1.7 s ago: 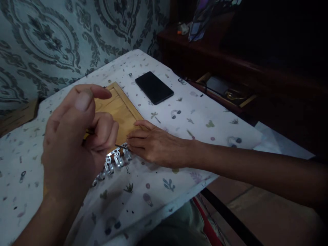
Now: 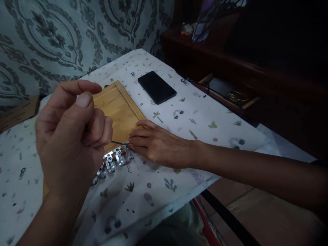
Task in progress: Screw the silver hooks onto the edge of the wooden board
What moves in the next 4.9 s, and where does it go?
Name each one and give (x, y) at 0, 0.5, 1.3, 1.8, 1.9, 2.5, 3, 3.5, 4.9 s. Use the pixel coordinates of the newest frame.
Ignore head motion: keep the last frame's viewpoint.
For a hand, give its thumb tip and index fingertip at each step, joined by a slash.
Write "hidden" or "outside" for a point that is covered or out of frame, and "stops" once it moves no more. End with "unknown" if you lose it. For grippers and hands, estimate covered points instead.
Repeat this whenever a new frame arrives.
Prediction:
yellow and black screwdriver: (112, 141) (114, 141) (98, 125) (101, 129) (102, 128) (104, 125) (105, 124) (106, 128) (102, 132)
left hand: (94, 97)/(100, 93) (95, 97)/(105, 95) (106, 81)/(121, 93) (61, 63)/(105, 89) (71, 66)/(109, 89) (88, 66)/(113, 87) (93, 68)/(114, 87) (95, 73)/(110, 89) (95, 78)/(110, 91)
right hand: (136, 147)/(135, 150) (136, 147)/(135, 151) (136, 148)/(135, 151) (137, 147)/(133, 150) (137, 147)/(133, 151) (136, 148)/(133, 152) (131, 165)/(134, 152) (126, 161)/(134, 150) (127, 162)/(133, 151)

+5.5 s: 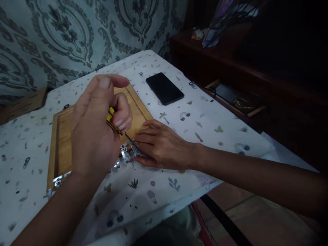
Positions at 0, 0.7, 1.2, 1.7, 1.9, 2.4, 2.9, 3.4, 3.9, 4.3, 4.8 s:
yellow and black screwdriver: (113, 122) (112, 118) (104, 121) (102, 123) (102, 123) (104, 124) (109, 126) (119, 131) (111, 129) (129, 136) (117, 130)
left hand: (109, 74)/(130, 87) (105, 69)/(131, 86) (100, 82)/(111, 92) (102, 92)/(117, 94) (99, 98)/(116, 96) (104, 99)/(117, 98) (113, 106)/(134, 92) (127, 113)/(144, 88) (120, 108)/(129, 87) (138, 108)/(150, 96) (125, 107)/(138, 98)

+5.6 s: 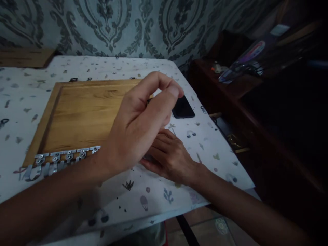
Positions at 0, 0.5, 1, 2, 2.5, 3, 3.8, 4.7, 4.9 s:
yellow and black screwdriver: (150, 101) hidden hidden hidden hidden (185, 139) (167, 132) (168, 135) (171, 134)
left hand: (176, 85)/(181, 105) (171, 107)/(194, 107) (159, 92)/(169, 89) (187, 113)/(213, 102) (175, 109)/(196, 96) (174, 117)/(211, 104) (146, 99)/(186, 79) (155, 107)/(181, 91) (158, 107)/(188, 90)
right hand: (137, 157)/(143, 152) (137, 157)/(142, 151) (136, 159)/(140, 148) (134, 159)/(138, 149) stops

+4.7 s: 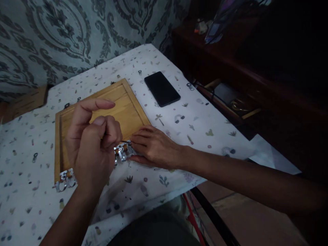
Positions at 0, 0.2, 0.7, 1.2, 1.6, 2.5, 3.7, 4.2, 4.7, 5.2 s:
yellow and black screwdriver: (122, 141) (122, 141) (126, 142) (115, 135) (122, 139) (120, 143) (123, 144) hidden hidden hidden
left hand: (109, 122)/(112, 109) (112, 121)/(117, 106) (124, 122)/(138, 112) (111, 101)/(117, 100) (110, 104)/(115, 103) (105, 110)/(108, 110) (101, 106)/(113, 117) (101, 114)/(122, 131) (116, 110)/(126, 126) (122, 119)/(132, 132)

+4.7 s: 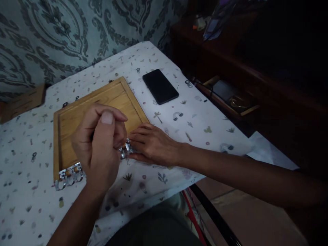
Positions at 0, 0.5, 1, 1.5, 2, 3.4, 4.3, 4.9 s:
yellow and black screwdriver: hidden hidden hidden hidden hidden (106, 139) (107, 143) (121, 143)
left hand: (112, 106)/(122, 122) (118, 115)/(129, 129) (131, 115)/(133, 113) (136, 121)/(141, 114) (125, 119)/(134, 114) (100, 102)/(113, 103) (93, 101)/(113, 120) (109, 104)/(112, 122)

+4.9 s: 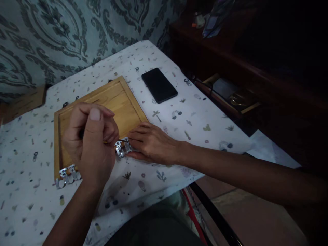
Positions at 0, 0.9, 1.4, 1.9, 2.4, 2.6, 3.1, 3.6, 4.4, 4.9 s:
yellow and black screwdriver: (118, 140) (102, 120) (93, 134) (118, 138) (120, 138) (122, 138) (116, 134) (97, 129) (116, 133) (108, 134)
left hand: (106, 102)/(109, 120) (130, 97)/(147, 131) unknown

